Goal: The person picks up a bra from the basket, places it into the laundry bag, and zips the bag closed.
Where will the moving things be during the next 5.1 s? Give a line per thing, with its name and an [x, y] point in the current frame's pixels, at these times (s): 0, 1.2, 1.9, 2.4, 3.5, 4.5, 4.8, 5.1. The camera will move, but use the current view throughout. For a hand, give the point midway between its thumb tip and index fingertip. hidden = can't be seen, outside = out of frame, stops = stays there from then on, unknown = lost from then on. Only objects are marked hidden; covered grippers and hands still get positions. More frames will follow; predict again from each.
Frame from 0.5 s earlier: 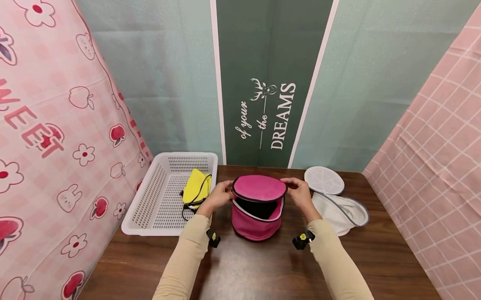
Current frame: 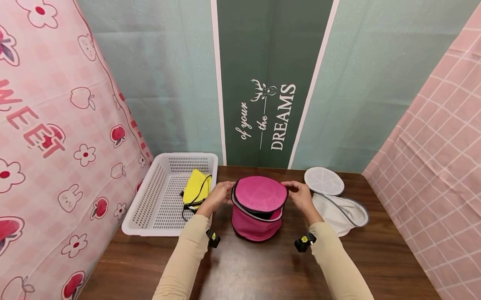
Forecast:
left hand: [240, 187] [241, 191] [242, 190] [241, 191] [257, 178] [263, 186] stops
right hand: [289, 188] [287, 185] [282, 187] [285, 189] [281, 186] [275, 185] stops

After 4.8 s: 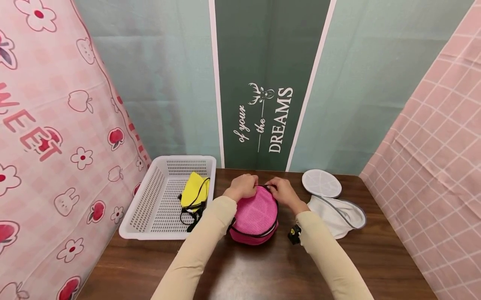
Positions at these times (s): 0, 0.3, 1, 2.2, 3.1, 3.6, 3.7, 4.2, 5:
left hand: [261, 188] [258, 188] [250, 184] [240, 179] [249, 175] [265, 180] [268, 182] [269, 187] [253, 179]
right hand: [272, 188] [271, 188] [275, 191] [282, 197] [280, 194] stops

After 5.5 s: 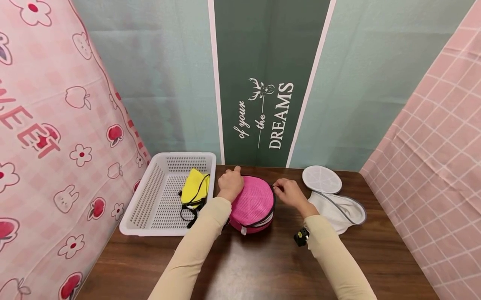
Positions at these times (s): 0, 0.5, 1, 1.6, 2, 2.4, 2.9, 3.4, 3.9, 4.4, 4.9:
left hand: [243, 175] [243, 177] [241, 177] [242, 177] [260, 177] [271, 185] [270, 185] [258, 179] [246, 175] [246, 176] [256, 177]

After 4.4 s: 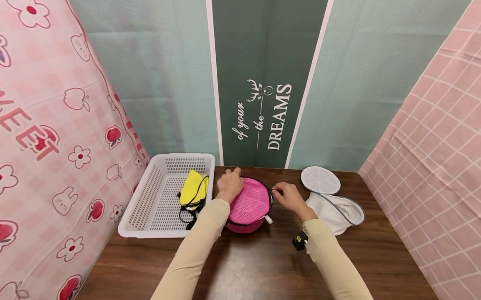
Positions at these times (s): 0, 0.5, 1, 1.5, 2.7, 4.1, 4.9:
left hand: [244, 177] [254, 178] [268, 185] [266, 184] [239, 172] [244, 186] [219, 187]
right hand: [278, 194] [278, 192] [277, 192] [278, 192] [276, 192] [287, 196] [310, 196]

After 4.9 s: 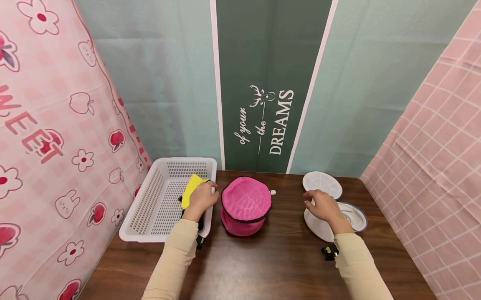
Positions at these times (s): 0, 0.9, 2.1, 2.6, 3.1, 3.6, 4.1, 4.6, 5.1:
white mesh laundry bag: [333, 208] [333, 208] [328, 211] [327, 212] [325, 210] [322, 209] [314, 207] stops
left hand: [221, 191] [197, 196] [190, 198] [192, 203] [191, 203] [192, 202] [191, 205] [189, 206] [187, 204]
right hand: [312, 201] [340, 203] [360, 209] [368, 211] [364, 219] [360, 215] [349, 204] [346, 202] [348, 208]

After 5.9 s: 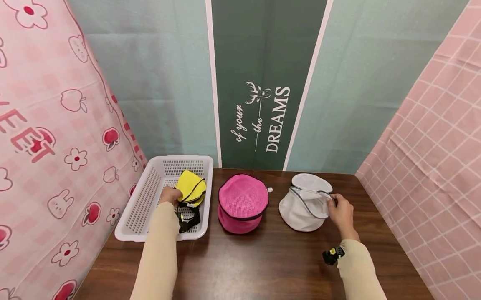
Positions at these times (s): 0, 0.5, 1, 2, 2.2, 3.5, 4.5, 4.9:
yellow bra with black straps: [191, 188] [191, 187] [187, 185] [193, 164] [197, 161] [229, 149] [265, 153] [281, 156]
left hand: [180, 197] [184, 196] [177, 192] [186, 173] [189, 168] [222, 154] [257, 157] [273, 160]
right hand: [338, 199] [336, 201] [336, 203] [333, 202] [334, 202] [330, 202] stops

